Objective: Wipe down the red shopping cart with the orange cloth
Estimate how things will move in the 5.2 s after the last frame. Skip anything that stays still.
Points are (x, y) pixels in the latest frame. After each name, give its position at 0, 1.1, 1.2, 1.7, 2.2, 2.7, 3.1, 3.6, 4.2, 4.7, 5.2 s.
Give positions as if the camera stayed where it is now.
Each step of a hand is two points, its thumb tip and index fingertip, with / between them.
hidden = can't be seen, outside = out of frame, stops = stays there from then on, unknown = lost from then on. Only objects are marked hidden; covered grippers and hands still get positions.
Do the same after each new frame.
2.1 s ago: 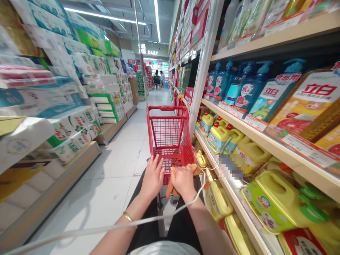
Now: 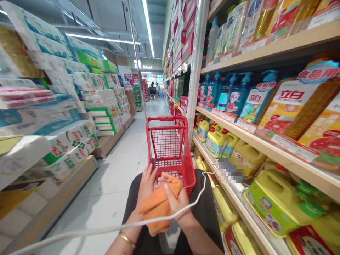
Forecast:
red shopping cart: (168, 152) (165, 151) (165, 152) (165, 151) (165, 150) (164, 151) (164, 153) (163, 152) (163, 150) (161, 141) (163, 139)
orange cloth: (160, 205) (175, 189) (172, 193) (172, 189) (171, 190) (168, 196) (179, 191) (176, 188) (170, 182) (170, 165) (165, 163)
left hand: (156, 180)/(158, 167) (154, 179)/(157, 162) (155, 178)/(156, 162) (155, 179)/(153, 162) (157, 176)/(154, 161) (155, 178)/(155, 162) (155, 182)/(152, 167) (154, 181)/(154, 165) (155, 171)/(155, 158) (156, 157)/(156, 148) (154, 155)/(154, 146)
right hand: (167, 183)/(164, 173) (179, 173)/(178, 168) (168, 176)/(168, 172) (167, 177)/(166, 168) (166, 179)/(165, 170) (166, 180)/(167, 182) (179, 178)/(178, 170) (180, 174)/(180, 166) (170, 170)/(170, 163) (172, 154)/(172, 154) (163, 154)/(164, 152)

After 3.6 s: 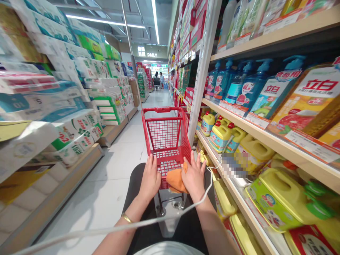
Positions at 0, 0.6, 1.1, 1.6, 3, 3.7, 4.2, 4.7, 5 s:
red shopping cart: (166, 145) (166, 142) (164, 133) (166, 132) stops
orange cloth: (177, 179) (172, 174) (172, 158) (167, 156) (171, 155) (170, 158) (172, 157) (174, 155) (170, 157)
left hand: (157, 172)/(156, 156) (157, 162)/(157, 149) (159, 149)/(158, 140) (156, 147)/(156, 138) (162, 145)/(159, 138) stops
right hand: (182, 166)/(183, 159) (172, 162)/(172, 155) (174, 146)/(174, 146) (166, 146)/(166, 144) (171, 147)/(173, 141) (173, 147)/(173, 143) (174, 147)/(174, 143) (179, 145)/(179, 142) (167, 149)/(168, 144)

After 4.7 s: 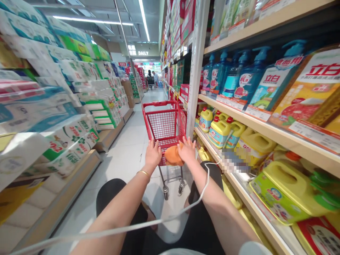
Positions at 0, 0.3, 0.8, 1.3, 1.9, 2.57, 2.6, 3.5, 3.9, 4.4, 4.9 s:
orange cloth: (174, 155) (170, 158) (169, 157) (170, 157) (168, 160) (170, 161) (171, 160) (168, 163) (170, 159) stops
right hand: (178, 145)/(178, 141) (166, 149)/(167, 145) (164, 150)/(165, 145) (169, 149)/(171, 143) (162, 153)/(162, 148) (172, 152)/(171, 146) (174, 151)/(174, 145) (164, 154)/(162, 149) (168, 151)/(168, 146) (170, 150)/(170, 146) (171, 150)/(171, 147)

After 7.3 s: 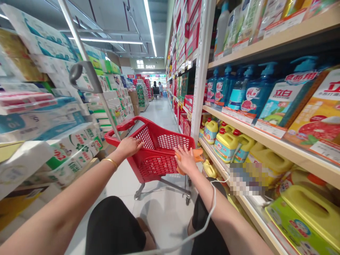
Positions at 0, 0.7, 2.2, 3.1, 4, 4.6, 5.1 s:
red shopping cart: (155, 152) (152, 145) (148, 141) (146, 141) stops
orange cloth: (187, 161) (179, 149) (172, 145) (165, 149) (158, 150) (162, 149) (161, 148)
left hand: (145, 144)/(141, 145) (152, 141)/(150, 143) (150, 139)/(146, 132) (141, 136)/(140, 134) (148, 137)/(145, 132) stops
right hand: (176, 156)/(174, 148) (180, 136)/(181, 135) (171, 136)/(171, 136) (169, 136)/(171, 135) (158, 138)/(157, 135) (166, 136)/(166, 134) (165, 136)/(165, 133)

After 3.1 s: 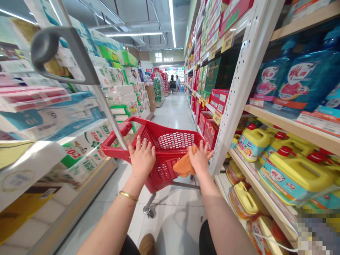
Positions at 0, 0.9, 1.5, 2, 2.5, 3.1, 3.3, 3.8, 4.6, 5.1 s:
orange cloth: (184, 164) (175, 166) (181, 164) (179, 163) (178, 164) (189, 161) (175, 163) (176, 164) (190, 155) (185, 158)
left hand: (153, 148)/(153, 143) (163, 151)/(159, 142) (161, 152)/(158, 143) (160, 152)/(158, 144) (159, 153)/(157, 144) (160, 153)/(158, 145) (160, 153)/(157, 146) stops
right hand: (191, 147)/(193, 145) (177, 150)/(175, 145) (187, 147)/(186, 143) (185, 147)/(186, 142) (182, 148)/(184, 142) (195, 147)/(198, 142) (172, 152)/(172, 144) (175, 151)/(175, 144) (189, 148)/(189, 144) (185, 148)/(185, 142)

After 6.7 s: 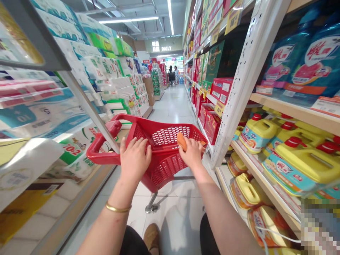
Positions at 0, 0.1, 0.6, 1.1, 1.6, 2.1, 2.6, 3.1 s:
orange cloth: (184, 143) (182, 144) (188, 143) (188, 150) (190, 151) (188, 150) (184, 153) (186, 154)
left hand: (149, 146)/(149, 142) (150, 147)/(150, 148) (152, 149)/(152, 152) (158, 150)/(155, 139) (160, 152)/(158, 140) (159, 152)/(156, 142) (160, 150)/(161, 141) (162, 152)/(162, 141)
right hand: (184, 144)/(186, 137) (179, 145)/(184, 141) (184, 141)/(189, 141) (191, 141)/(193, 134) (187, 142)/(186, 138) (184, 145)/(187, 150) (181, 146)/(181, 147) (185, 145)/(184, 141)

